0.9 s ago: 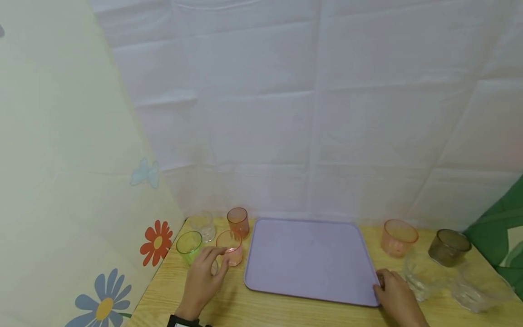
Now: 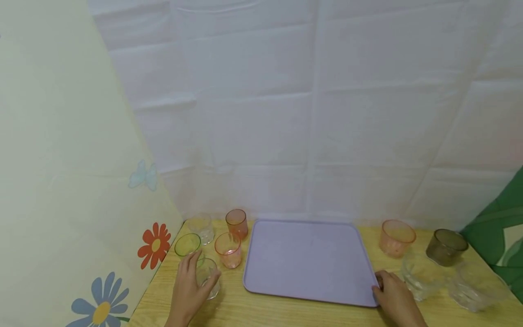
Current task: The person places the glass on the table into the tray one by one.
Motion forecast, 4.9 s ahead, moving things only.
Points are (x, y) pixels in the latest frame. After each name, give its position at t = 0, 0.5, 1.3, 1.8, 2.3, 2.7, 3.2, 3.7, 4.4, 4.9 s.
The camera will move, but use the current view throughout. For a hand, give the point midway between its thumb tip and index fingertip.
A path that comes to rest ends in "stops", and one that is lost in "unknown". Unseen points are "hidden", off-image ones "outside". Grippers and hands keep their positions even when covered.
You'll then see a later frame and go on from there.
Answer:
clear glass: (208, 277) (207, 276) (205, 276) (206, 276) (209, 275) (218, 274) (231, 272) (241, 271) (252, 265) (259, 258)
left hand: (221, 262) (222, 265) (221, 269) (220, 271) (224, 270) (234, 269) (247, 268) (257, 267) (268, 261) (273, 254)

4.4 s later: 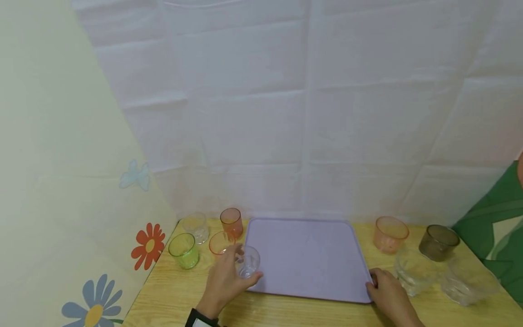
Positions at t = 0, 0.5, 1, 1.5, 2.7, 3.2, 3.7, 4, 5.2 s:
clear glass: (248, 264) (254, 257) (258, 250) (262, 244) (263, 235) (263, 232) (261, 230) (262, 228) (266, 224)
left hand: (263, 260) (268, 253) (272, 245) (276, 239) (276, 228) (276, 226) (274, 223) (274, 221) (278, 219)

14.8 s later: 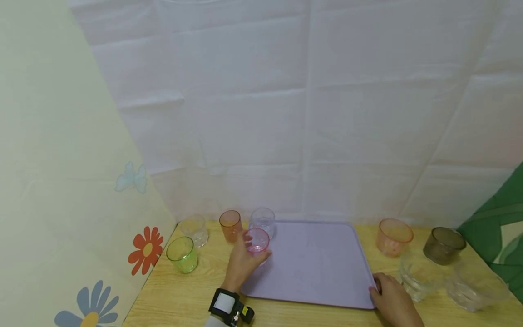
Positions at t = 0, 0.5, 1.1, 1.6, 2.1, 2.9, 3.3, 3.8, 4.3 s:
left hand: (270, 242) (272, 242) (271, 242) (271, 243) (264, 247) (248, 244) (237, 241) (223, 241) (211, 239)

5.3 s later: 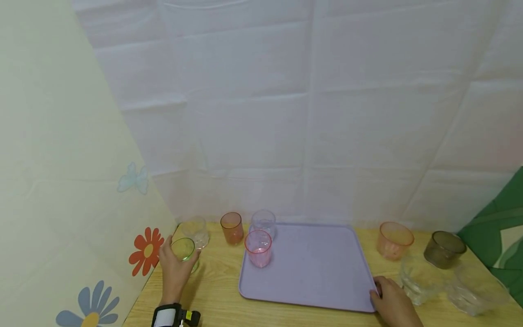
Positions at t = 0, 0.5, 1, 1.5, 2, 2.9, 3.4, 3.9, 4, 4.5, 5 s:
green glass: (185, 254) (185, 254) (184, 255) (185, 254) (191, 255) (210, 259) (221, 261) (232, 265) (234, 265) (243, 268) (251, 271)
left hand: (195, 244) (193, 247) (192, 249) (193, 249) (200, 250) (222, 255) (234, 258) (245, 262) (247, 262) (256, 266) (265, 268)

